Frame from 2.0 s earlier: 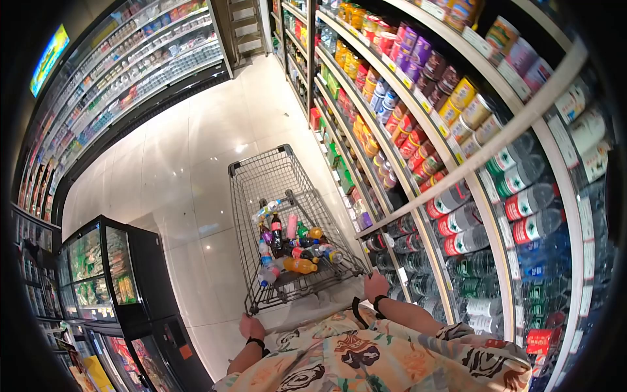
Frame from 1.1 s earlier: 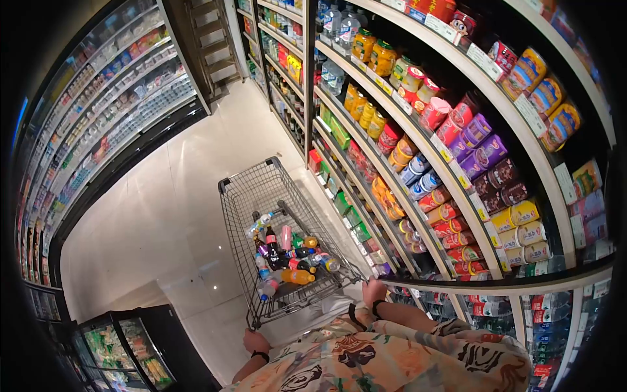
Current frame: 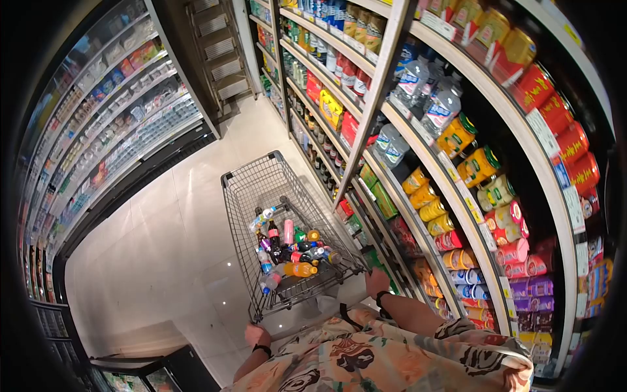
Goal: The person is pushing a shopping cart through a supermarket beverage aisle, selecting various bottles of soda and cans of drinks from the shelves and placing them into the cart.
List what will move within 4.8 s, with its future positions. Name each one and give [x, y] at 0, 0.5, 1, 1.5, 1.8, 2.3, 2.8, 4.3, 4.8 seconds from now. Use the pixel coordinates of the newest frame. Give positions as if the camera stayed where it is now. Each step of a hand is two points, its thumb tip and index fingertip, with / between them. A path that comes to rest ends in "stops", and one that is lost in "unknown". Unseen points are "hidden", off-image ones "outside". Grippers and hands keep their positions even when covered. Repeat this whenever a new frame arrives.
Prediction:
wire shopping cart: [282, 237] [263, 182] [247, 139] [240, 111] [235, 93] [230, 73] [225, 64] [220, 53] [220, 52]
left hand: [257, 326]/[254, 325] [231, 264]/[231, 265] [213, 209]/[214, 211] [205, 165]/[206, 170] [201, 139]/[202, 145] [199, 107]/[200, 111] [194, 93]/[195, 96] [194, 74]/[194, 78] [194, 75]/[194, 78]
right hand: [365, 274]/[372, 275] [340, 217]/[346, 219] [316, 165]/[322, 167] [298, 130]/[305, 131] [288, 105]/[294, 108] [275, 80]/[280, 82] [264, 69]/[268, 69] [254, 53]/[258, 54] [254, 51]/[257, 53]

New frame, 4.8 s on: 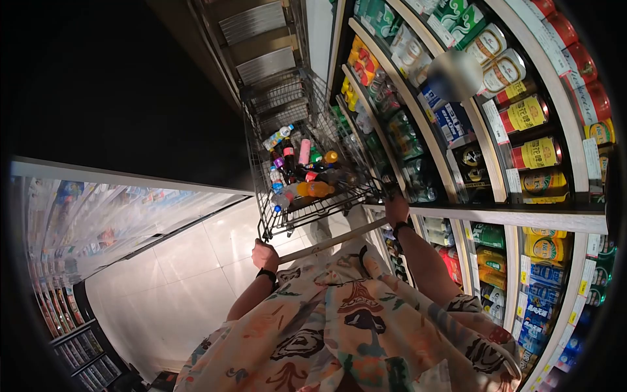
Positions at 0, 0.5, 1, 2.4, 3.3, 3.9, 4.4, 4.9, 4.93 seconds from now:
wire shopping cart: [302, 162] [310, 169] [315, 166] [302, 180] [303, 181] [307, 177] [307, 175] stops
right hand: [387, 198]/[392, 200] [387, 200]/[392, 203] [390, 198]/[396, 200] [382, 212]/[389, 211] [383, 212]/[390, 205] [386, 208]/[392, 205] [386, 207]/[393, 206] [392, 198]/[400, 190] [392, 197]/[400, 189]

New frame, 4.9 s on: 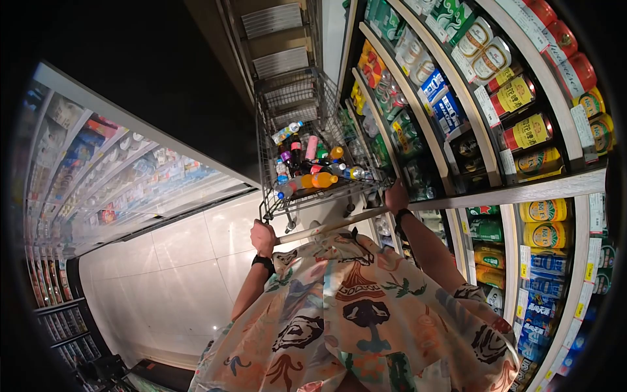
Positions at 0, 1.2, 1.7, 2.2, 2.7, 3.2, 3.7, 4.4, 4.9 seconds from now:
wire shopping cart: [311, 155] [313, 156] [313, 159] [316, 165] [329, 186] [348, 220] [360, 253] [368, 316] [376, 348]
left hand: [264, 225]/[262, 227] [269, 224]/[267, 226] [269, 228]/[267, 229] [271, 233]/[270, 235] [277, 253]/[275, 255] [288, 284]/[286, 284] [296, 308]/[295, 310] [306, 348]/[304, 347] [317, 374]/[313, 372]
right hand: [389, 188]/[398, 181] [393, 186]/[398, 181] [393, 189]/[400, 179] [394, 197]/[405, 186] [397, 217]/[401, 211] [409, 251]/[416, 242] [412, 280]/[418, 273] [413, 335]/[420, 330] [414, 357]/[420, 352]

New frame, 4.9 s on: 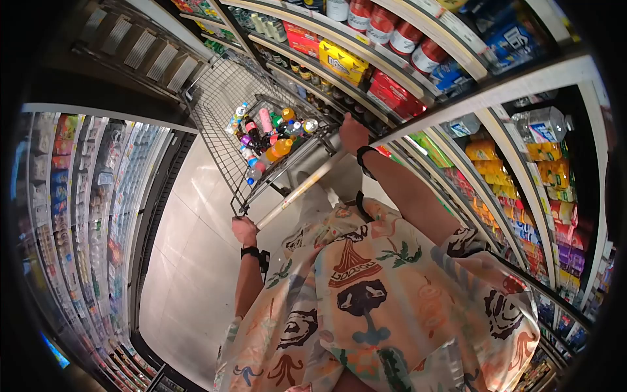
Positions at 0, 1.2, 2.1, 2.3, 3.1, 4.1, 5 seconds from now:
wire shopping cart: [262, 132] [363, 240] [425, 291] [439, 295] [464, 320] [488, 337] [489, 351]
left hand: [242, 216]/[242, 219] [329, 300]/[325, 301] [391, 338]/[386, 338] [401, 340]/[396, 340] [427, 352]/[422, 351] [458, 362]/[454, 363] [462, 368]/[461, 368]
right hand: [344, 127]/[349, 119] [427, 233]/[429, 227] [463, 280]/[466, 270] [474, 285]/[476, 275] [490, 309]/[492, 303] [504, 327]/[505, 325] [504, 342]/[508, 338]

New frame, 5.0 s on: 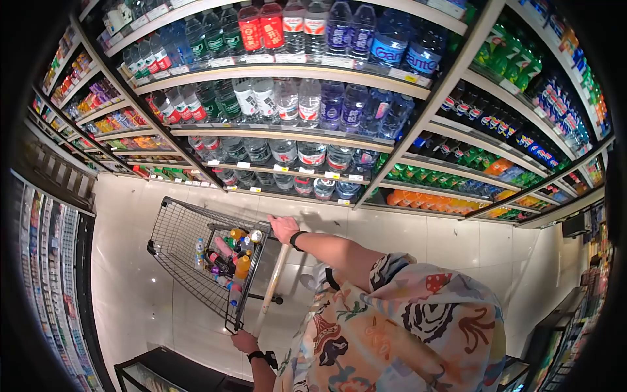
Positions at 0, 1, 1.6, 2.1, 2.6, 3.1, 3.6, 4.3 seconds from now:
wire shopping cart: [215, 258] [386, 303] [451, 312] [493, 298] [518, 293] [535, 289] [548, 276] [560, 269]
left hand: [244, 332]/[242, 334] [392, 356]/[389, 360] [446, 356]/[442, 360] [478, 343]/[476, 347] [503, 335]/[501, 340] [522, 325]/[520, 330] [537, 312]/[536, 316] [552, 298]/[550, 301]
right hand: [276, 230]/[269, 215] [437, 262]/[433, 260] [485, 274]/[485, 270] [517, 266]/[518, 263] [534, 267]/[536, 266] [546, 267]/[547, 265] [556, 257]/[556, 256] [565, 252]/[566, 250]

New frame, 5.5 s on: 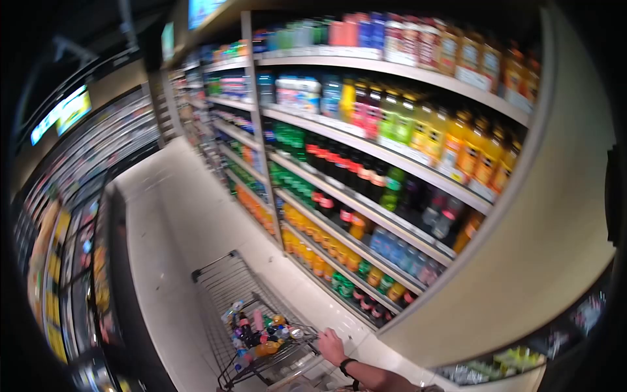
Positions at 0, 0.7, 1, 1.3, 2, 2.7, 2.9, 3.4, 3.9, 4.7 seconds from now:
wire shopping cart: hidden [239, 333] [229, 328] [223, 323] [200, 279] [187, 245] [180, 234] [168, 210] [164, 193] [159, 170]

